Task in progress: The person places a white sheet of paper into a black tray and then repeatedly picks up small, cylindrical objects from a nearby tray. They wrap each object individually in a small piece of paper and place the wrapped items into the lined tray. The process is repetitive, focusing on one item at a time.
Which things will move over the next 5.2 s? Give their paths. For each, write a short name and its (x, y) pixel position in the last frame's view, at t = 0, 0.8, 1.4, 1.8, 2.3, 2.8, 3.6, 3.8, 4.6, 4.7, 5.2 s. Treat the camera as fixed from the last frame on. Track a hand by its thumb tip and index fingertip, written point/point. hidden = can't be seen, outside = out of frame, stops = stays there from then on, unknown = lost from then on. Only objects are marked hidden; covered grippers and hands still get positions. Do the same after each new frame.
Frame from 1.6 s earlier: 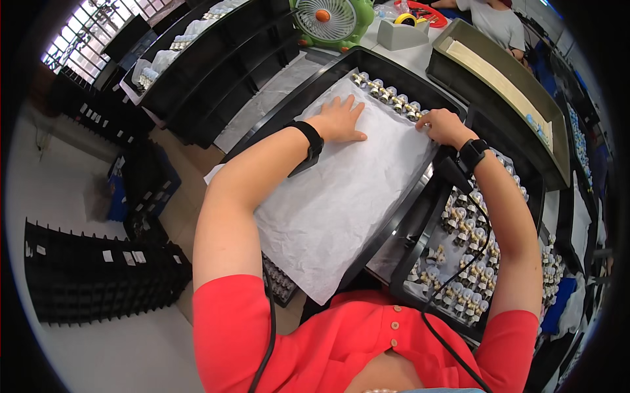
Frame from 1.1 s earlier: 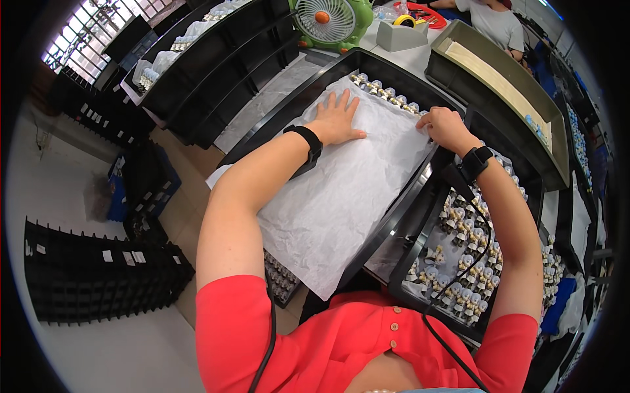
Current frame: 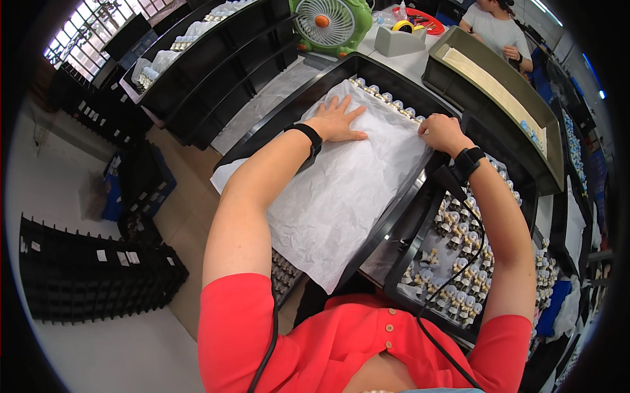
smooth white paper sheet: (337, 182) (344, 179) (344, 179) (344, 179) (344, 179) (344, 179) (344, 179) (344, 179) (344, 179) (344, 179) (333, 209)
right hand: (430, 137)/(422, 134) (488, 231)/(485, 212) (445, 233)/(454, 198) (429, 230)/(442, 197) (419, 223)/(434, 197) (426, 227)/(441, 195) (431, 228)/(444, 193) (432, 227)/(444, 193) (434, 244)/(442, 207) (429, 251)/(436, 213) (390, 270)/(402, 194)

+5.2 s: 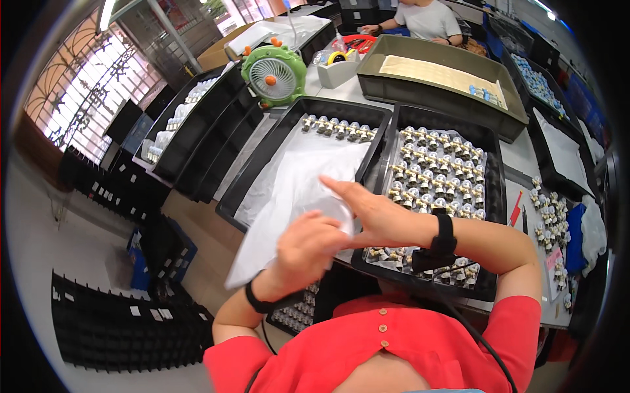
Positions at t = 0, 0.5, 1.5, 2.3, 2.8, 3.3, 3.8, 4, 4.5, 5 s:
smooth white paper sheet: (290, 211) (552, 101) (561, 148) stops
wrinkled white paper sheet: (593, 234) (593, 234) (593, 229) (608, 201) (370, 135) (326, 183) (278, 220) (275, 221) (280, 242) (277, 232)
left hand: (333, 240)/(342, 236) (380, 241)/(388, 236) (398, 233)/(406, 230) (508, 202)/(500, 142) (322, 142)/(341, 138) (299, 208)/(303, 187) (228, 225)/(233, 207) (216, 225)/(215, 200) (240, 186)/(224, 171) (214, 161)/(213, 158)
right hand: (345, 244)/(324, 181) (579, 146)/(581, 145) (602, 256)/(603, 258) (531, 221)/(537, 209) (442, 118)/(455, 88) (391, 158)/(391, 145) (377, 151)/(375, 133) (360, 160)/(358, 143) (315, 165)/(319, 141) (319, 154)/(316, 144)

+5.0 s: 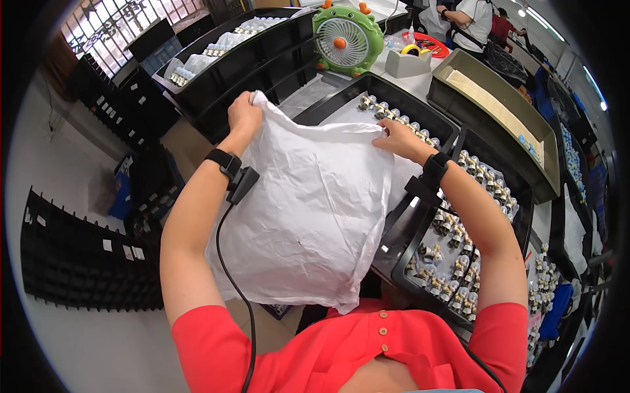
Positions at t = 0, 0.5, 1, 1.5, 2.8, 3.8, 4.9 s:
wrinkled white paper sheet: (307, 206) (321, 186) (322, 188) (318, 182) (321, 174) (363, 155) (366, 165)
left hand: (257, 102)/(256, 98) (302, 75)/(290, 78) (295, 79)/(283, 81) (292, 79)/(281, 88) (323, 68)/(317, 47) (381, 110)/(366, 73) unknown
right hand: (379, 141)/(377, 129) (395, 136)/(396, 119) (403, 133)/(400, 128) (405, 136)/(405, 135) (414, 130)/(409, 123) (449, 131)/(445, 121) (430, 162)/(414, 133)

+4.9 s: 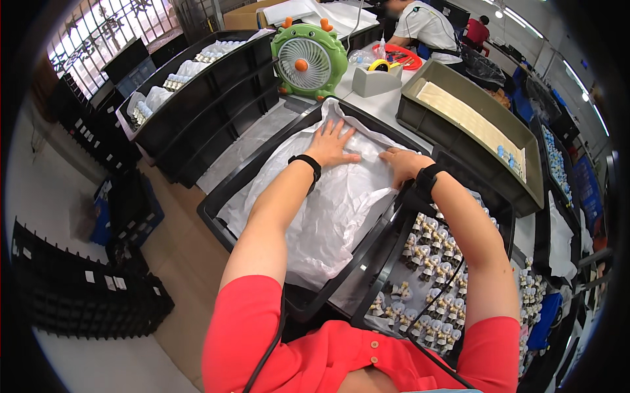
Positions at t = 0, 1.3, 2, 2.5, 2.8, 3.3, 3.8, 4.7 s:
wrinkled white paper sheet: (330, 196) (303, 209) (301, 210) (299, 210) (302, 213) (302, 211) (313, 203) (330, 196)
right hand: (398, 188)/(380, 157) (390, 176)/(383, 153) (319, 286)/(321, 260) (322, 282)/(320, 277) (319, 282)/(321, 275) (384, 155)/(383, 152) (398, 149)/(397, 148) (371, 164)/(370, 161)

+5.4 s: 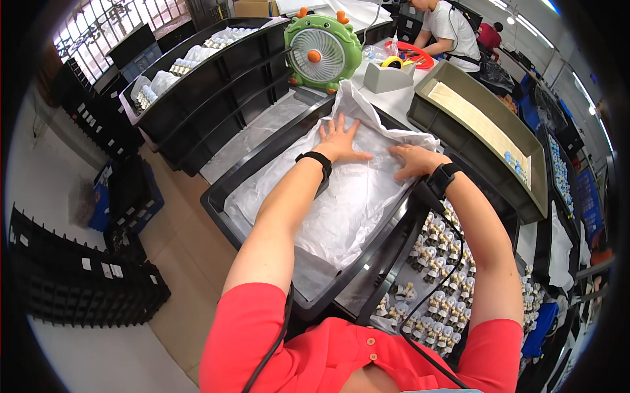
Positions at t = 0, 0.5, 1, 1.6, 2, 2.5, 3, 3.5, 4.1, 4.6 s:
small white and gold figurine: hidden hidden hidden (416, 252) (416, 252) (416, 252) (415, 249) (443, 245) (448, 245) (452, 242)
small white and gold figurine: hidden hidden hidden (426, 259) (426, 259) (426, 259) (434, 253) (443, 247) stops
small white and gold figurine: hidden hidden hidden (435, 267) (435, 267) (435, 267) hidden hidden (448, 259) (449, 257)
left hand: (369, 162)/(358, 121) (355, 192)/(359, 147) (329, 215)/(346, 168) (326, 218)/(342, 172) unknown
right hand: (398, 179)/(391, 149) (390, 184)/(382, 157) (331, 269)/(328, 255) (397, 238)/(386, 212) (444, 245)/(440, 221) (452, 255)/(451, 234) (407, 261)/(419, 229) (427, 257)/(441, 220) stops

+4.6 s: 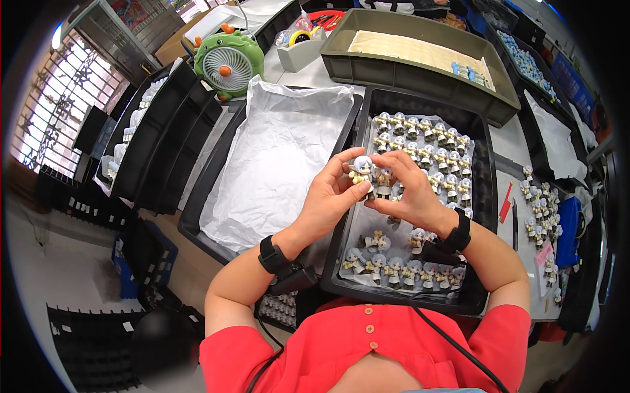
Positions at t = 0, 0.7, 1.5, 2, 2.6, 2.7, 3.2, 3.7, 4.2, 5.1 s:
small white and gold figurine: (362, 175) (353, 181) (313, 120) (341, 116) stops
small white and gold figurine: (383, 183) (383, 183) (404, 158) (411, 156) (410, 154) (411, 156) (386, 166) (376, 175) (372, 182) (365, 174)
small white and gold figurine: (398, 191) hidden hidden hidden hidden hidden (404, 176) (398, 181) (391, 177) (393, 177)
left hand: (367, 185)/(363, 151) (338, 158)/(364, 151) (333, 115)/(326, 119) (354, 118)/(344, 117) (337, 115)/(332, 114) (336, 115)/(331, 114) (371, 172)/(370, 145) (374, 178)/(375, 151) (368, 175)/(378, 159) (361, 166)/(367, 156)
right hand: (372, 204)/(371, 159) (374, 202)/(366, 178) (392, 175)/(393, 137) (398, 167)/(400, 134) (397, 162)/(400, 133) (396, 163)/(399, 134) (379, 197)/(390, 136) (376, 205)/(383, 140) (379, 208)/(375, 151) (379, 206)/(380, 144)

